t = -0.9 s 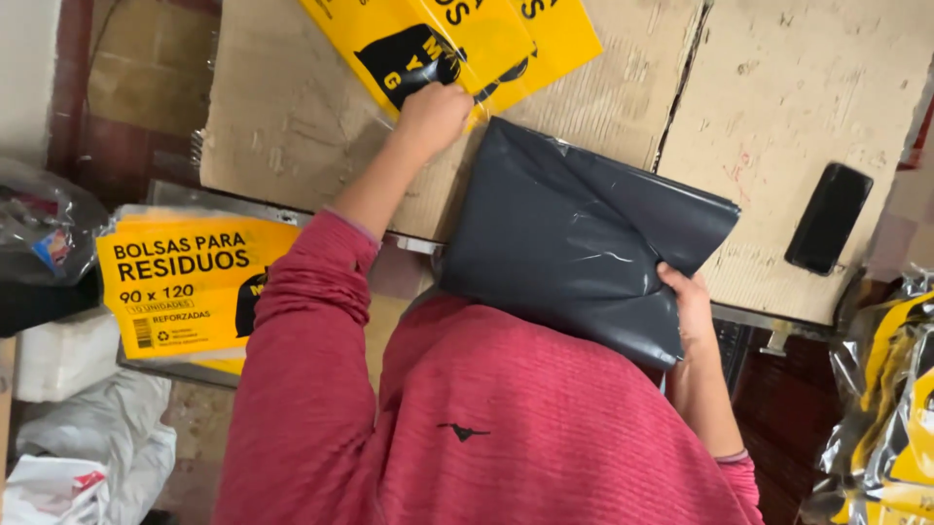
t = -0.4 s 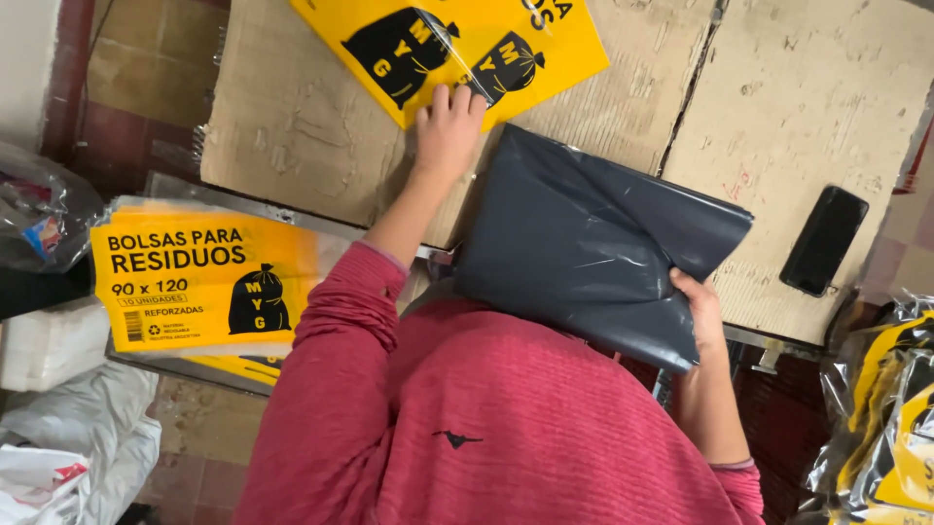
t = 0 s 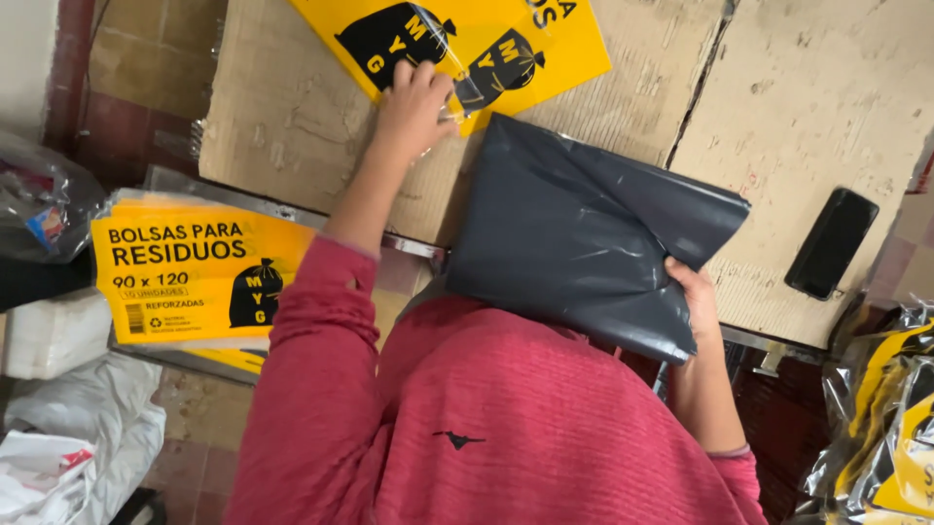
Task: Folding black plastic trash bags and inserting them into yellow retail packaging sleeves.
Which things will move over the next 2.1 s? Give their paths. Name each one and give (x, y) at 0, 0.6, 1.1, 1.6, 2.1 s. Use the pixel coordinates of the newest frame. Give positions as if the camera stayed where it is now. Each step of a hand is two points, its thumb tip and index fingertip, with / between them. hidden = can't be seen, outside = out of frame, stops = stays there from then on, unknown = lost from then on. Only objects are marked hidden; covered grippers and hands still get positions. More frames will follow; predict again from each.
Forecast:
folded black trash bags: (591, 236) (569, 219) (552, 207) (503, 178) (486, 171)
yellow packaging sleeve: (387, 41) (401, 42) (390, 53) (430, 18) outside
left hand: (451, 115)/(444, 84) (446, 92)/(452, 76) (423, 116)/(428, 88) (376, 117)/(367, 110) (375, 118)/(374, 120)
right hand: (668, 262)/(671, 234) (647, 243)/(647, 217) (632, 224)/(619, 211) (561, 276)/(564, 280) (555, 55)/(561, 55)

